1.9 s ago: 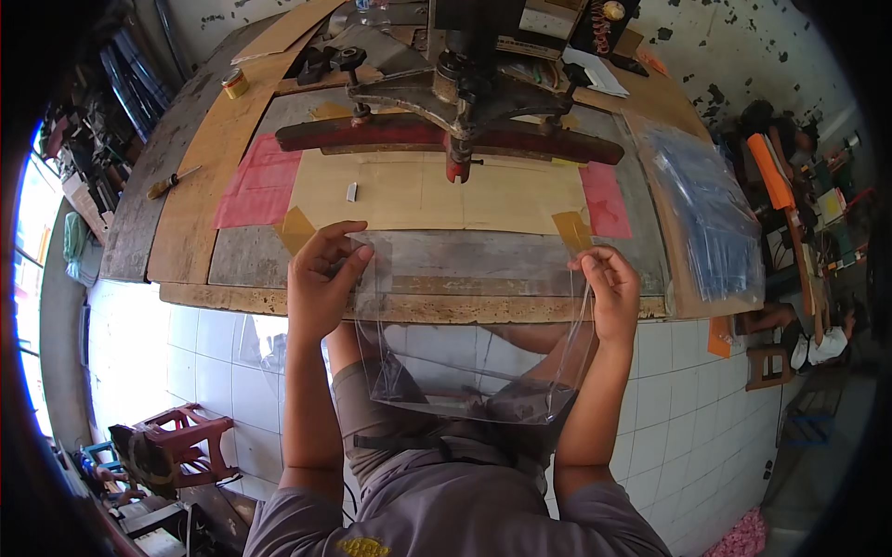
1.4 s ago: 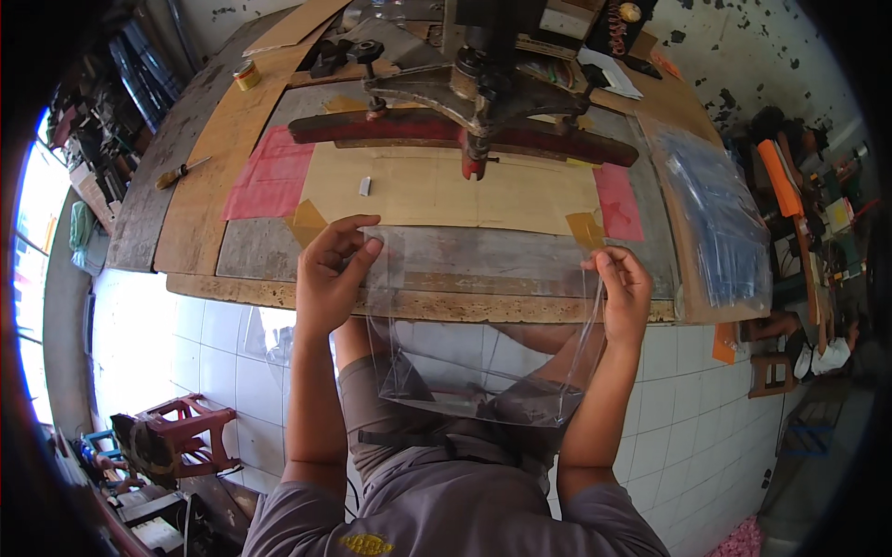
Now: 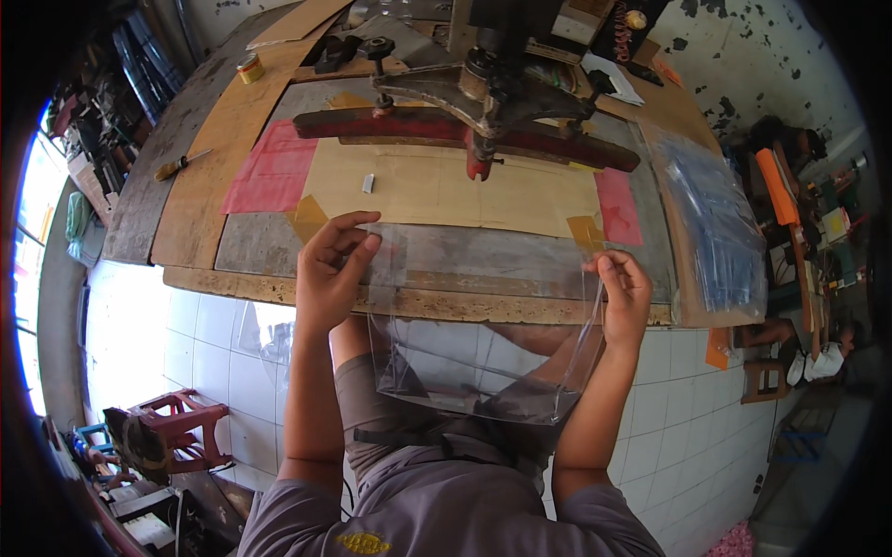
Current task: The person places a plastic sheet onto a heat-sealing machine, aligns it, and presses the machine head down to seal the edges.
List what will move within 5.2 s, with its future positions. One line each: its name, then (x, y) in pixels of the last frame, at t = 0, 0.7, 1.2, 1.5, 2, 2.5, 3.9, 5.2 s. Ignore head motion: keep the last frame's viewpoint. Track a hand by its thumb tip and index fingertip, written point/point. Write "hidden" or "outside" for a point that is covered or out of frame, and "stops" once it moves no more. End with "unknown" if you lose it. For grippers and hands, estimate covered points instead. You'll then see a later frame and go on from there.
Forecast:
left hand: (370, 240)/(370, 218) (367, 238)/(368, 217) (369, 237)/(368, 216) (369, 236)/(368, 215) (371, 238)/(371, 216) (371, 238)/(370, 216) (366, 304)/(364, 302) (363, 211)/(371, 215)
right hand: (603, 260)/(596, 256) (605, 259)/(594, 256) (607, 260)/(594, 258) (606, 259)/(594, 257) (606, 257)/(595, 261) (605, 256)/(595, 260) (587, 327)/(588, 317) (604, 235)/(593, 238)

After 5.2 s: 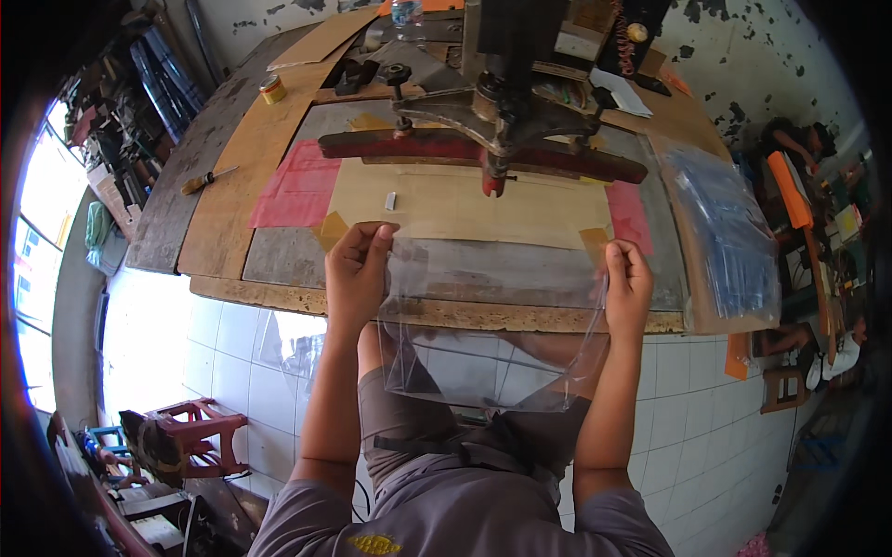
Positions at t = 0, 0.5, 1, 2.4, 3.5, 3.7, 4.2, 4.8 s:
clear plastic sheet: (492, 322) (492, 320) (494, 318) (492, 319) (495, 324) (494, 324) (500, 292) (495, 283)
left hand: (385, 227)/(392, 230) (386, 230)/(392, 232) (385, 228)/(390, 228) (385, 230)/(388, 234) (391, 230)/(395, 232) (393, 228)/(395, 232) (408, 193)/(403, 195) (409, 197)/(406, 180)
right hand: (613, 245)/(603, 249) (613, 246)/(602, 248) (610, 247)/(599, 249) (607, 253)/(597, 262) (607, 247)/(601, 253) (604, 246)/(599, 253) (588, 210)/(592, 207) (592, 214)/(595, 208)

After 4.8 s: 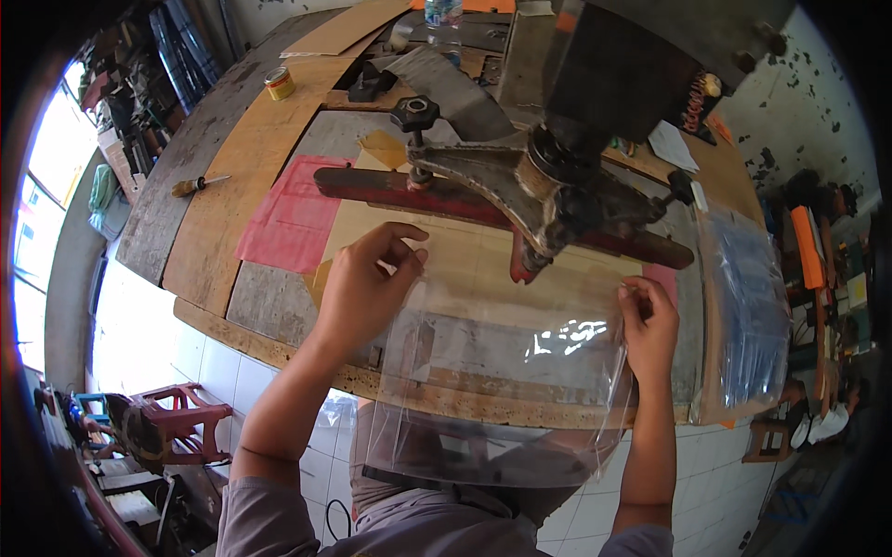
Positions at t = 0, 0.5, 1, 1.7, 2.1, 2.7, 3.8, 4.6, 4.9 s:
clear plastic sheet: (505, 365) (505, 360) (500, 363) (503, 362) (503, 366) (502, 400) (510, 489) (503, 384) (505, 355)
left hand: (419, 255)/(418, 230) (415, 248)/(420, 248) (407, 243)/(414, 248) (410, 247)/(411, 239) (403, 256)/(410, 248) (359, 320)/(359, 289) (354, 415)/(366, 386) (402, 270)/(403, 270) (412, 237)/(413, 233)
right hand: (623, 291)/(626, 284) (637, 289)/(633, 297) (632, 288)/(630, 297) (609, 286)/(620, 283) (604, 294)/(615, 284) (642, 375)/(635, 375) (717, 400)/(695, 396) (636, 308)/(629, 310) (608, 277)/(616, 275)

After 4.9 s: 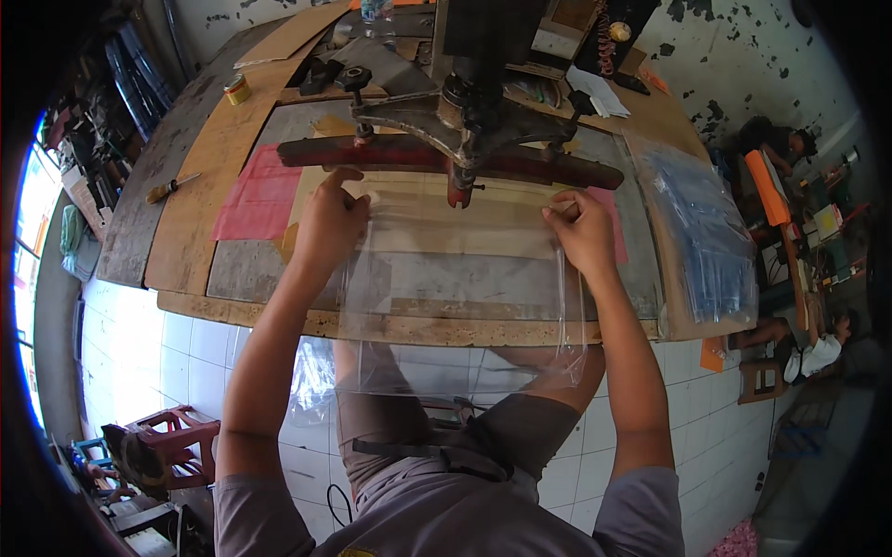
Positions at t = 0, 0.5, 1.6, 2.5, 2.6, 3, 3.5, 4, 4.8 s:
clear plastic sheet: (464, 294) (461, 302) (459, 286) (456, 284) (455, 287) (454, 288) (453, 283) (459, 286) (470, 336)
left hand: (364, 197)/(365, 195) (359, 205)/(363, 200) (363, 197)/(358, 199) (361, 202)/(349, 209) (363, 203)/(350, 211) (363, 203)/(351, 209) (365, 196)/(352, 203) (365, 198)/(351, 198) (358, 246)/(359, 244)
right hand: (549, 211)/(557, 210) (548, 218)/(550, 214) (559, 220)/(552, 205) (558, 217)/(552, 200) (558, 219)/(552, 202) (558, 218)/(552, 203) (555, 215)/(551, 201) (557, 216)/(552, 204) (590, 258)/(581, 254)

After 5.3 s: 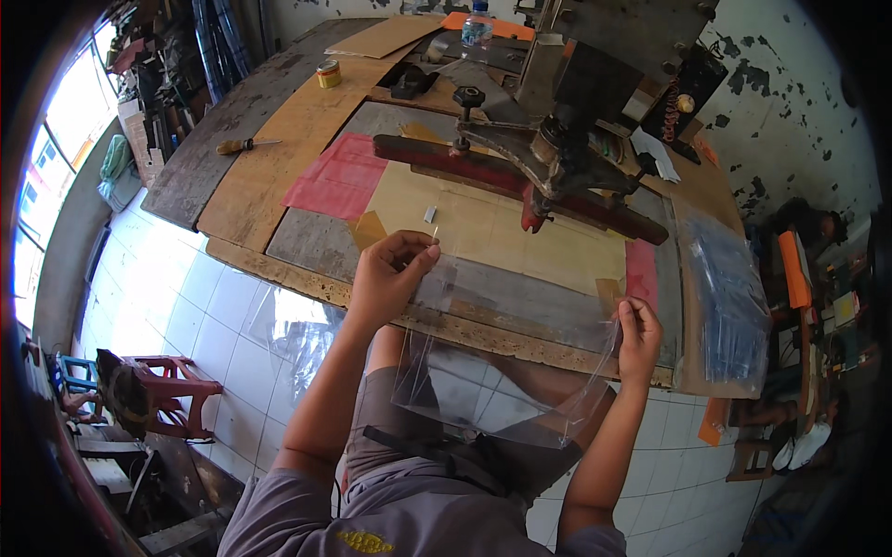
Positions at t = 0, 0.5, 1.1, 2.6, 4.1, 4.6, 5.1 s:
small white block: (431, 214) (427, 218) (426, 219) hidden (454, 90) stops
left hand: (433, 249)/(431, 242) (421, 226)/(429, 211) (416, 221)/(428, 212) (437, 92)/(438, 83) (449, 267)/(454, 248) (438, 252)/(449, 254) (435, 252)/(445, 249)

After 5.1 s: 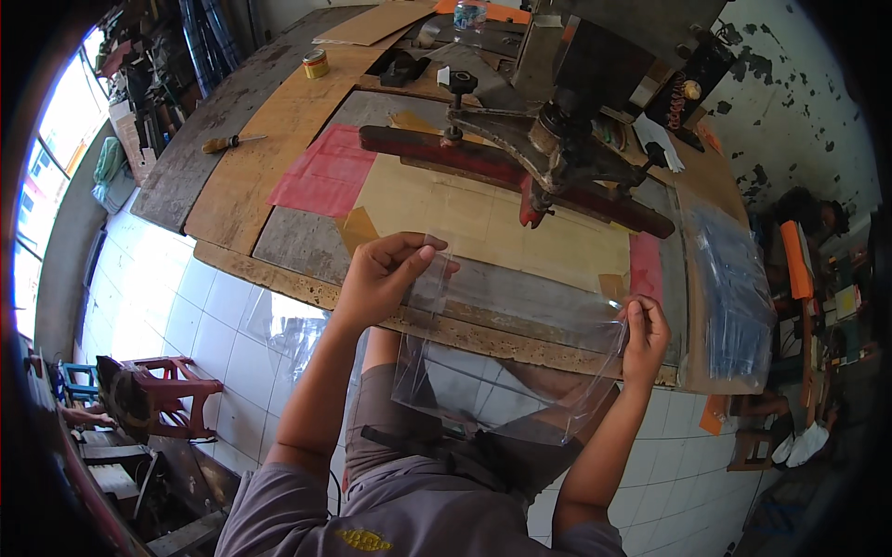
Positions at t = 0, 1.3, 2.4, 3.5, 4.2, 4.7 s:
clear plastic sheet: (514, 348) (510, 350) (511, 350) (502, 313) (508, 308) (505, 303)
left hand: (428, 250)/(439, 246) (418, 241)/(426, 239) (423, 239)/(431, 235) (424, 207)/(426, 206) (424, 202)/(426, 201) (427, 201)/(426, 201)
right hand: (634, 303)/(627, 301) (629, 304)/(621, 309) (635, 297)/(625, 301) (598, 257)/(599, 251) (602, 259)/(601, 243) (602, 257)/(601, 240)

